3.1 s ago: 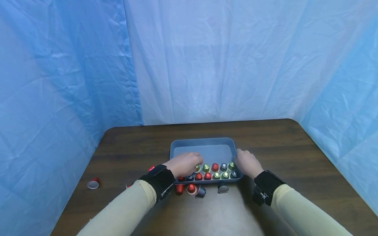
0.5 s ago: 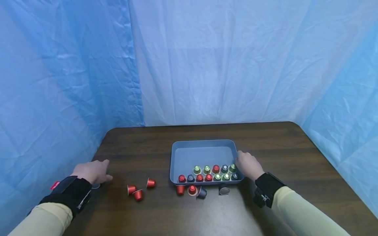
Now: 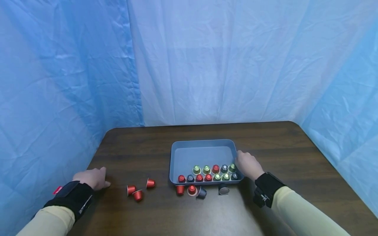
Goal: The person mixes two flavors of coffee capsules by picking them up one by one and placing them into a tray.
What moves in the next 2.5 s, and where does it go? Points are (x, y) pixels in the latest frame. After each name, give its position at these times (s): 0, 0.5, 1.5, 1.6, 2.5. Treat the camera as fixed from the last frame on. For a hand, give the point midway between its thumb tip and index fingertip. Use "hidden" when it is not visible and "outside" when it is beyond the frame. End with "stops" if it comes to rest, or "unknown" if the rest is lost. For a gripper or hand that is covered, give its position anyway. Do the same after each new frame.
red coffee capsule: hidden hidden (137, 161) (139, 160) (166, 157)
left hand: (106, 179) (104, 179) (137, 165) (140, 164) (167, 160)

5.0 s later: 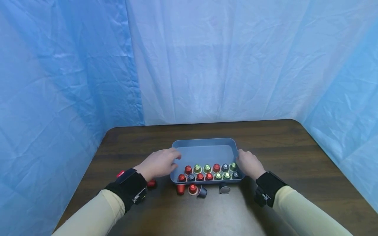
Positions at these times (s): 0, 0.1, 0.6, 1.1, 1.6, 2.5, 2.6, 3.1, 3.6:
red coffee capsule: (152, 184) (152, 184) (152, 184) (152, 184) (152, 183) (163, 167) (165, 166) (168, 165) (174, 164)
left hand: (178, 165) (173, 163) (156, 171) (155, 182) (153, 185) (166, 170) (167, 170) (171, 169) (176, 168)

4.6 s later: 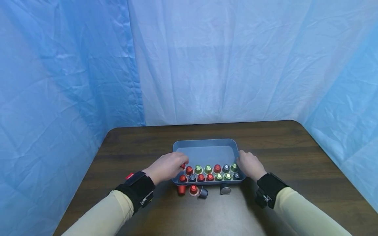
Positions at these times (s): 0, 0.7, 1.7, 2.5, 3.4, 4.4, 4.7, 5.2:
left hand: (185, 170) (185, 171) (177, 165) (155, 175) (144, 194) (139, 196) (140, 195) (141, 191)

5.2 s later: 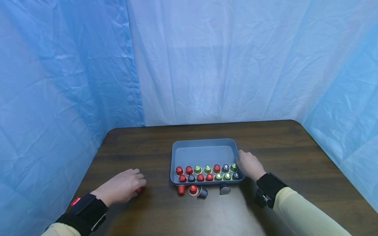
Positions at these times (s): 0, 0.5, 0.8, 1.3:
red coffee capsule: (138, 190) (152, 179) (157, 175) hidden
left hand: (141, 191) (155, 182) (161, 179) unknown

